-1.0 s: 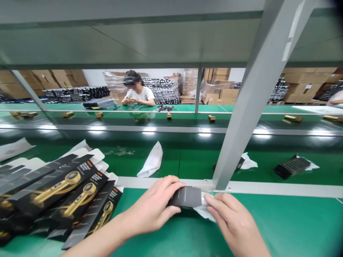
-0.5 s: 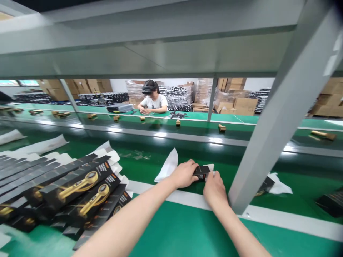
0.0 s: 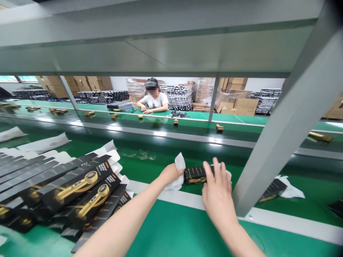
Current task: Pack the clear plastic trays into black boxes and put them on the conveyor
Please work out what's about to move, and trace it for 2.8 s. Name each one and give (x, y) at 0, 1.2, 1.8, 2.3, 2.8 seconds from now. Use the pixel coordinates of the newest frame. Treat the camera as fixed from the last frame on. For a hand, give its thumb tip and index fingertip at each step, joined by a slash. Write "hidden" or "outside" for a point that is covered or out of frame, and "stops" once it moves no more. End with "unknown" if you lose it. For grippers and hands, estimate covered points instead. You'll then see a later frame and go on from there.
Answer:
black and gold box: (111, 212) (111, 212) (111, 212) (111, 212) (118, 204)
left hand: (182, 170)/(179, 169) (165, 241)/(168, 234) outside/(182, 246) outside (111, 233)/(114, 213)
right hand: (210, 186)/(207, 165) outside outside unknown

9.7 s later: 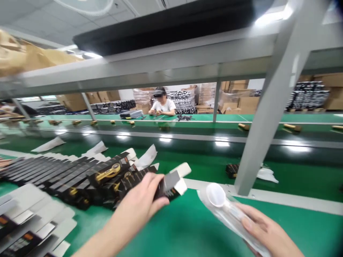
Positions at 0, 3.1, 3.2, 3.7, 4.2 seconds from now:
black and gold box: (160, 188) (222, 177) stops
item in white sleeve: (146, 158) (196, 239) (201, 249) (199, 249) (198, 244)
left hand: (164, 195)/(163, 179) (201, 224)/(200, 221) (204, 233)/(202, 223) (203, 237)/(199, 220) (204, 240)/(197, 218)

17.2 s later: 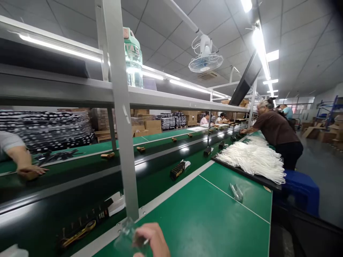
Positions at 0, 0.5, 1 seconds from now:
clear plastic tray: hidden (136, 243) outside

